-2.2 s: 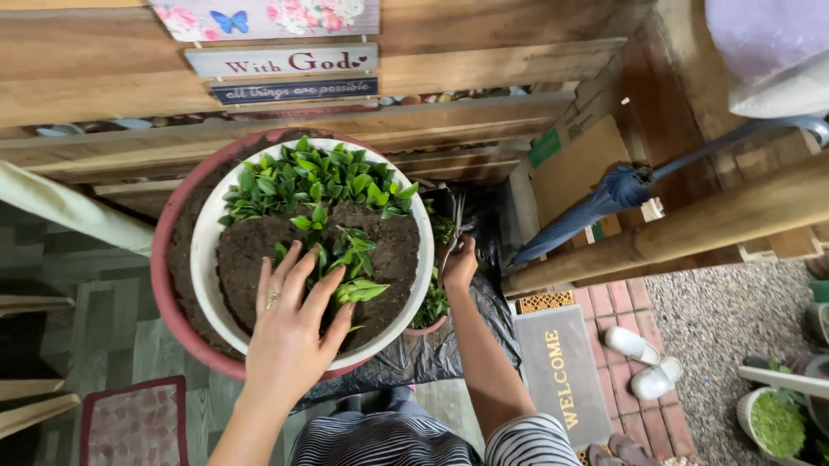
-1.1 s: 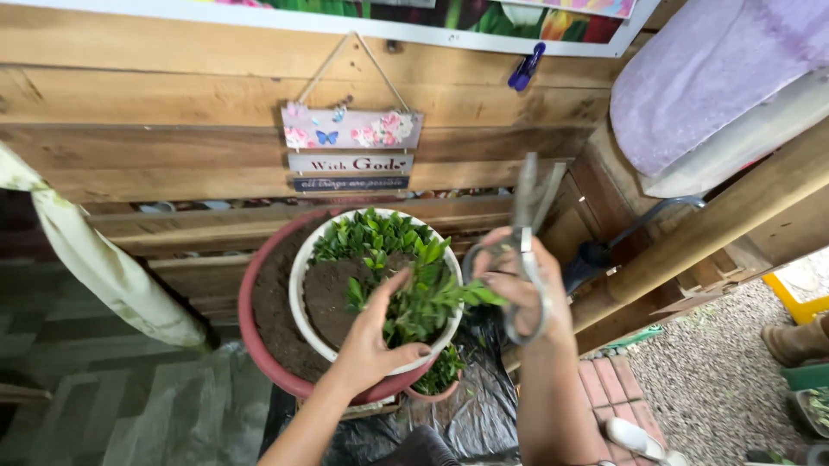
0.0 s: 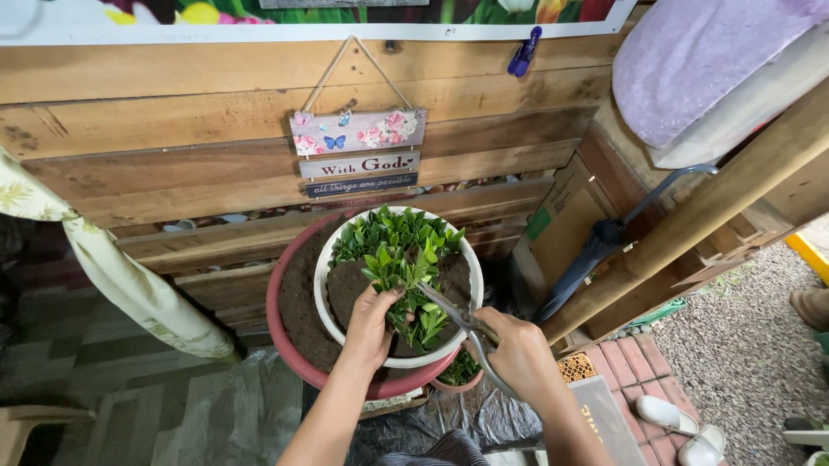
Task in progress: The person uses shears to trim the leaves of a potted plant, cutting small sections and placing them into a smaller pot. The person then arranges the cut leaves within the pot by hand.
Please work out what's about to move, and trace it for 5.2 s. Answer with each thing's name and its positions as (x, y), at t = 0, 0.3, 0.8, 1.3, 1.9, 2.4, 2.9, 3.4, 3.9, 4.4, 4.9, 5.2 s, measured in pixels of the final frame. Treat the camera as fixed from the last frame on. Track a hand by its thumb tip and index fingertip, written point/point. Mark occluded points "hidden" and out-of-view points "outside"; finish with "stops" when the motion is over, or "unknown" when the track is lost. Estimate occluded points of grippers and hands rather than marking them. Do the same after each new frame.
metal shears: (469, 326) (471, 330) (472, 323) (469, 329) (477, 325) (470, 328) (468, 328) (464, 336) (469, 339) (475, 333) (483, 326) (458, 344)
left hand: (396, 290)/(400, 286) (396, 289)/(403, 289) (401, 289)/(403, 282) (400, 286)/(400, 288) (399, 285)/(403, 288) (401, 285)/(405, 279) (405, 290)/(411, 287) (402, 289)/(409, 288) (391, 296)/(392, 292) (388, 297)/(385, 295) (383, 296)/(390, 291) (397, 297)/(397, 298)
right hand: (467, 343)/(471, 318) (468, 346)/(472, 323) (471, 337)/(479, 314) (492, 350)/(479, 317) (501, 353)/(491, 322) (494, 355)/(482, 320) (494, 354)/(481, 320) (457, 353)/(466, 335) (462, 356)/(468, 337) (464, 351)/(469, 336) (473, 351)/(489, 325) (456, 366)/(464, 342)

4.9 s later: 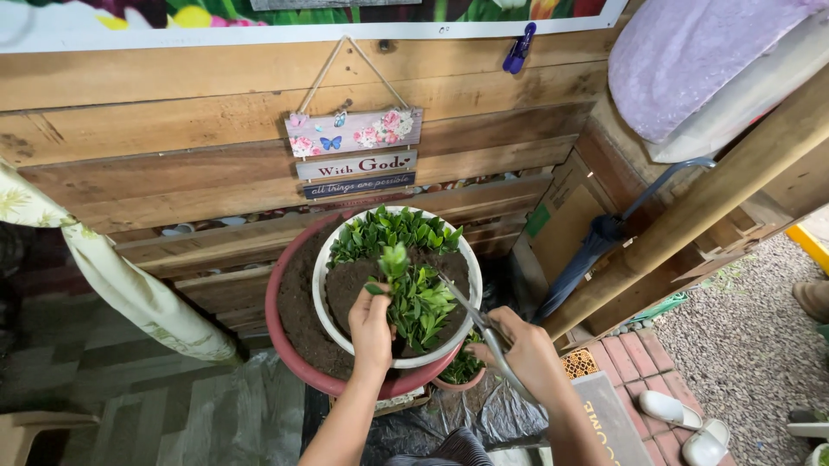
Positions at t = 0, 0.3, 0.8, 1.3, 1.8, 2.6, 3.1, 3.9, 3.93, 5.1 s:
metal shears: (482, 325) (457, 343) (459, 336) (460, 334) (506, 316) (492, 357) (476, 364) (506, 379) (507, 375) (475, 228)
leafy green branch: (390, 276) (396, 286) (399, 292) (393, 288) (448, 307) (478, 348) (478, 348) hidden hidden hidden
left hand: (382, 297)/(388, 291) (395, 298)/(396, 298) (404, 302)/(399, 300) (398, 299)/(395, 298) (419, 312)/(413, 295) (426, 310)/(417, 287) (395, 318)/(385, 289) (427, 312)/(423, 296) (427, 312)/(424, 296) (423, 312)/(418, 305)
right hand: (472, 350)/(488, 324) (456, 365)/(463, 341) (458, 347)/(465, 333) (456, 350)/(465, 342) (478, 332)/(482, 301) (490, 364)/(495, 349) (477, 363)/(485, 349) (501, 393)/(503, 389) (503, 387)/(506, 381) (483, 239)/(477, 233)

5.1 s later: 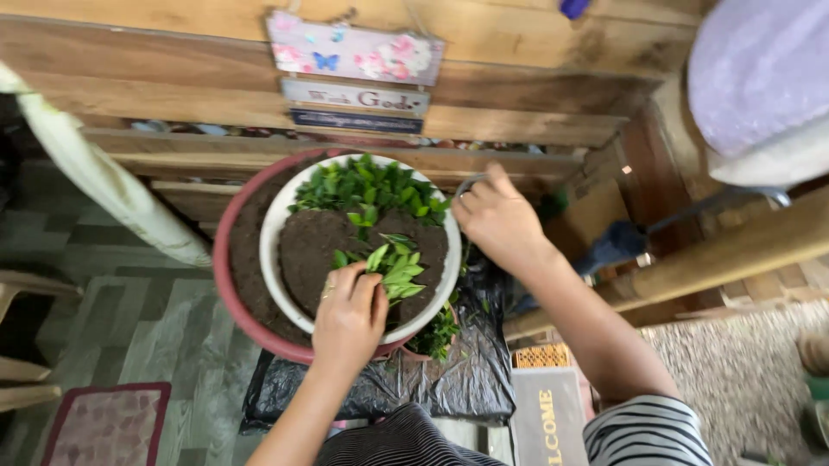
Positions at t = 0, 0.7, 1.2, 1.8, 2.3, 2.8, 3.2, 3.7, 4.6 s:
metal shears: (466, 201) (484, 212) (468, 199) (449, 216) stops
small dark green cutting: hidden hidden hidden hidden (389, 243) (367, 232) (362, 220) (373, 206) (344, 207)
left hand: (378, 287)/(373, 277) (383, 286)/(377, 278) (382, 286)/(377, 278) (352, 282)/(357, 266) (348, 242)/(353, 231) (354, 230)/(357, 220) (353, 232)/(354, 225) (322, 232)/(319, 215) (327, 256)/(329, 242)
right hand: (472, 217)/(467, 208) (501, 199)/(511, 185) (489, 171)/(495, 149) (475, 213)/(473, 202) (418, 252)/(418, 242) (417, 224)/(413, 203) (379, 227)/(383, 222) (400, 214)/(401, 199) (360, 215)/(364, 205)

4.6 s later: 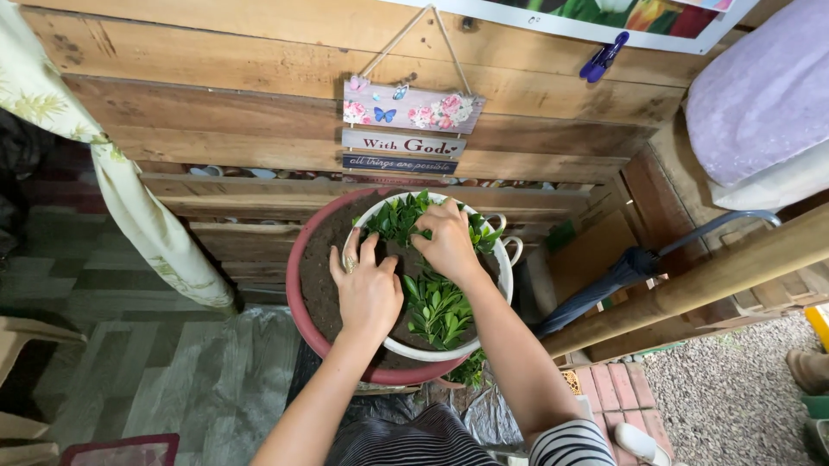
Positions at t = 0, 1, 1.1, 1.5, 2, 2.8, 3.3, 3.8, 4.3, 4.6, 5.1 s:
small green leafy cutting: hidden hidden hidden hidden hidden (433, 286) (433, 284) (467, 272) (451, 268) (475, 248) (449, 233)
left hand: (392, 276)/(393, 264) (393, 279)/(392, 258) (393, 278)/(392, 258) (393, 276)/(392, 263) (392, 278)/(393, 262) (391, 278)/(392, 260) (396, 275)/(401, 262) (433, 283)/(422, 257) (435, 291)/(432, 286) (433, 293)/(428, 282) (436, 298)/(423, 283)
right hand: (414, 240)/(418, 232) (410, 249)/(412, 239) (407, 251)/(413, 242) (407, 256)/(409, 249) (426, 246)/(425, 229) (449, 289)/(444, 279) (447, 279)/(448, 273) (469, 266)/(468, 259) (452, 284)/(450, 273) (468, 260)/(465, 250) (445, 241)/(449, 230)

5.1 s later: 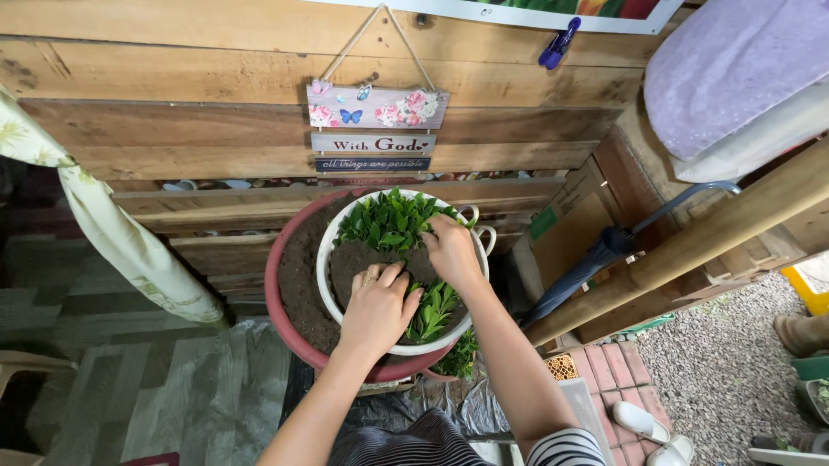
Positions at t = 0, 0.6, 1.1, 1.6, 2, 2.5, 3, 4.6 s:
small light green cutting: hidden hidden hidden hidden (439, 297) (440, 302) (433, 276) (441, 233)
left hand: (418, 293)/(404, 279) (424, 296)/(407, 270) (423, 295)/(407, 277) (418, 293)/(406, 278) (397, 289)/(399, 261) (417, 297)/(414, 279) (417, 301)/(410, 296) (417, 296)/(409, 291)
right hand: (424, 236)/(427, 226) (420, 240)/(418, 230) (419, 244)/(418, 237) (422, 247)/(421, 238) (447, 273)/(436, 262) (463, 305)/(455, 296) (451, 273)/(434, 248) (438, 242)/(439, 229)

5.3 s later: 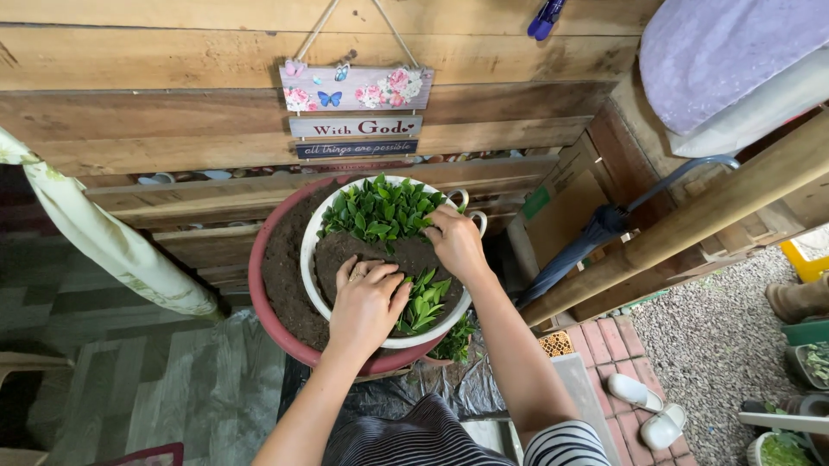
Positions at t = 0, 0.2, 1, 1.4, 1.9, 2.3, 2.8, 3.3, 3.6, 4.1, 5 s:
left hand: (407, 285)/(399, 280) (406, 285)/(399, 280) (412, 282)/(390, 256) (415, 283)/(390, 256) (427, 270)/(395, 238) (419, 268)/(393, 239) (415, 263)/(394, 245) (417, 266)/(410, 246) (420, 264)/(414, 243) (361, 265)/(364, 256) (379, 271)/(375, 250)
right hand: (426, 232)/(427, 222) (426, 232)/(425, 221) (437, 263)/(414, 241) (433, 257)/(413, 237) (430, 261)/(415, 234) (427, 261)/(411, 239) (440, 259)/(420, 241) (441, 256)/(429, 240) (439, 260)/(426, 243) (439, 260)/(424, 244) (416, 259)/(392, 245)

